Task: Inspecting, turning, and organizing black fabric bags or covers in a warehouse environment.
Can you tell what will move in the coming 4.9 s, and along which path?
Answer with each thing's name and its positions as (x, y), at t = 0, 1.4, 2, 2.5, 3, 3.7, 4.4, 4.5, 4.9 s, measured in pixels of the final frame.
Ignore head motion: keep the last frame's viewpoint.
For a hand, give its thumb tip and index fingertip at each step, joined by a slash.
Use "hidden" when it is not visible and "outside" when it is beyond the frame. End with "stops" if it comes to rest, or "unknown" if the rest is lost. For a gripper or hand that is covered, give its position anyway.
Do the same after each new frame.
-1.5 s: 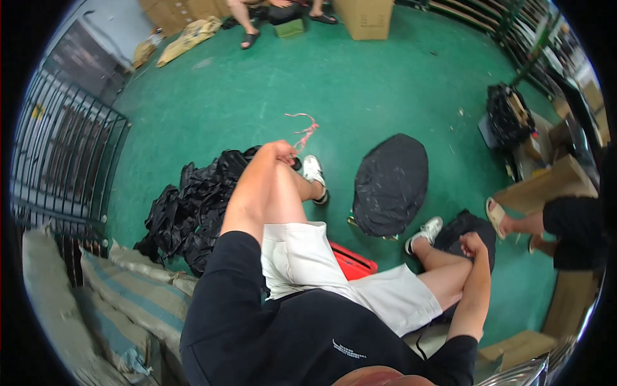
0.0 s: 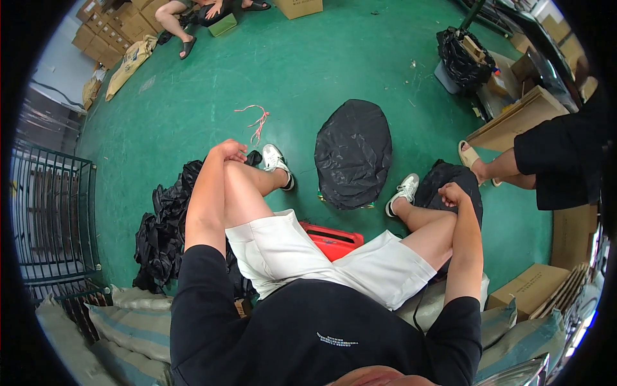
black fabric cover: (254, 158) (254, 158) (254, 158) (254, 158) (240, 180) (238, 163) (281, 106) (310, 104) (379, 139)
left hand: (247, 147)/(245, 151) (238, 140)/(237, 145) (243, 206)/(236, 206) (253, 249)/(249, 251) (238, 212)/(232, 221) (225, 171)/(226, 175) (269, 78)/(260, 94) (303, 78)/(287, 92) (375, 138)/(368, 137)
right hand: (439, 190)/(441, 195) (418, 172)/(417, 169) (434, 169)/(435, 172) (449, 174)/(450, 179) (461, 181)/(462, 185) (443, 179)/(445, 183) (409, 163)/(409, 163) (398, 158)/(398, 158) (386, 117)/(368, 146)

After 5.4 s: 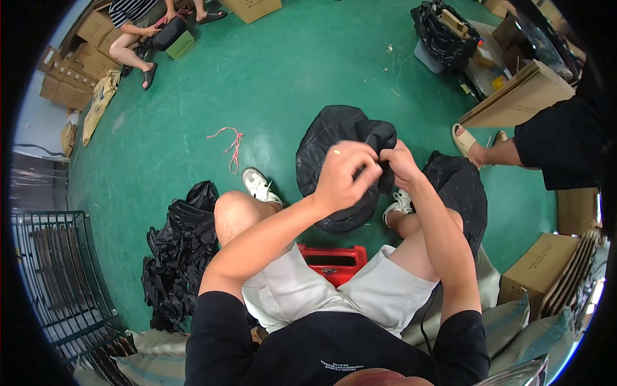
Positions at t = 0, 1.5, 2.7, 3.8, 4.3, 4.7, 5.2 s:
black fabric cover: (378, 147) (337, 146) (364, 160) (342, 162) (358, 154) (358, 138) (345, 132)
left hand: (378, 173)/(372, 167) (339, 132)/(346, 138) (309, 156)/(320, 129) (314, 121)/(334, 124) (295, 108)/(325, 112) (300, 118)/(318, 111) (299, 110)/(324, 101)
right hand: (379, 158)/(372, 148) (373, 147)/(383, 115) (386, 137)/(385, 137) (392, 141)/(384, 136) (456, 170)/(406, 126) (445, 131)/(410, 122) (437, 123)/(410, 117)

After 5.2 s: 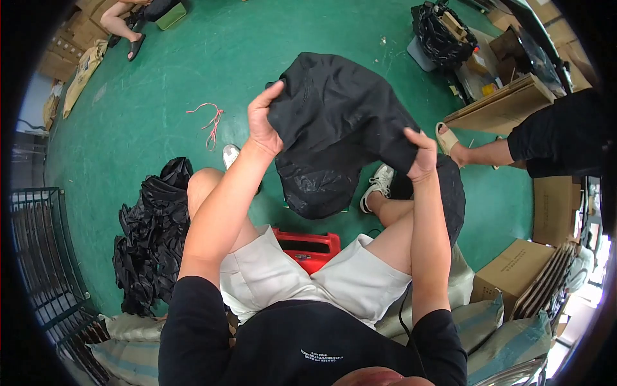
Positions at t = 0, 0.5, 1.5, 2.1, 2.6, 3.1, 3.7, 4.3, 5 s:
black fabric cover: (337, 111) (350, 122) (339, 77) (321, 145) (323, 150) (315, 153) stops
left hand: (288, 87)/(315, 81) (306, 93)/(320, 91) (296, 56)/(299, 62) (282, 157)/(275, 162) (295, 166)/(292, 171) (294, 180)/(292, 181) unknown
right hand: (427, 117)/(400, 107) (411, 116)/(397, 111) (382, 74)/(380, 74) (350, 162)/(357, 166) (338, 173)/(344, 182) (352, 177)/(352, 178) unknown

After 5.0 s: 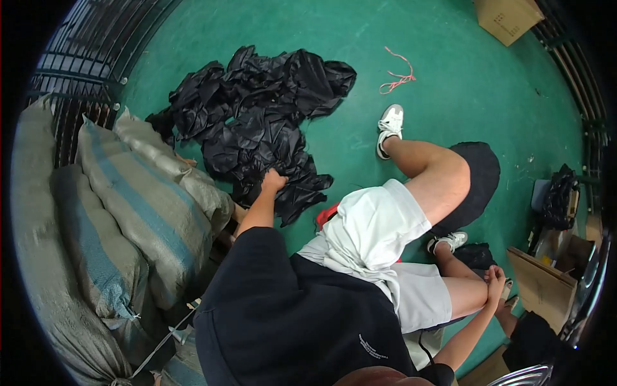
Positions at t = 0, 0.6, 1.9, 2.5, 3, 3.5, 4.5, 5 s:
black fabric cover: (303, 193) (310, 189) (523, 168) (517, 198) (530, 185) (524, 197) (519, 163) (513, 197)
left hand: (286, 178)/(274, 172) (313, 202)/(301, 191) (528, 135)/(526, 148) (522, 182)/(519, 180) (525, 179)/(526, 172) (497, 175)/(482, 178) (514, 140)/(517, 137) (503, 181)/(513, 184)
right hand: (492, 265)/(490, 267) (497, 273)/(494, 275) (515, 209)/(530, 191) (528, 197)/(524, 192) (520, 189)/(515, 189) (542, 209)/(539, 197) (499, 198)/(499, 202) (515, 192)/(519, 183)

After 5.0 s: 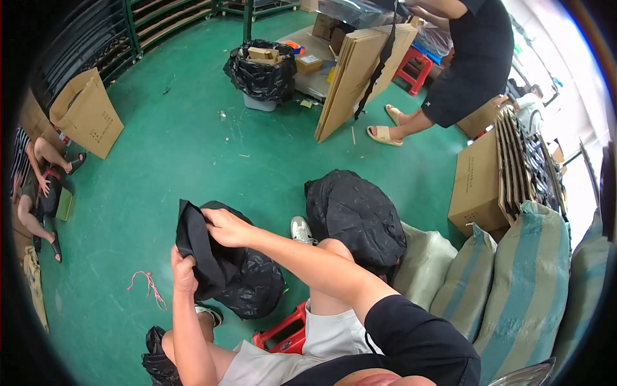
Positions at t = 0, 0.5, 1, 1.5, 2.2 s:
left hand: (195, 258)/(197, 237) (175, 242)/(174, 237) (147, 266)/(155, 259) (148, 238)/(169, 231) (143, 237)/(150, 219)
right hand: (207, 230)/(200, 217) (216, 202)/(212, 198) (218, 231)/(217, 230) (237, 175)/(224, 184) (259, 183)/(217, 201)

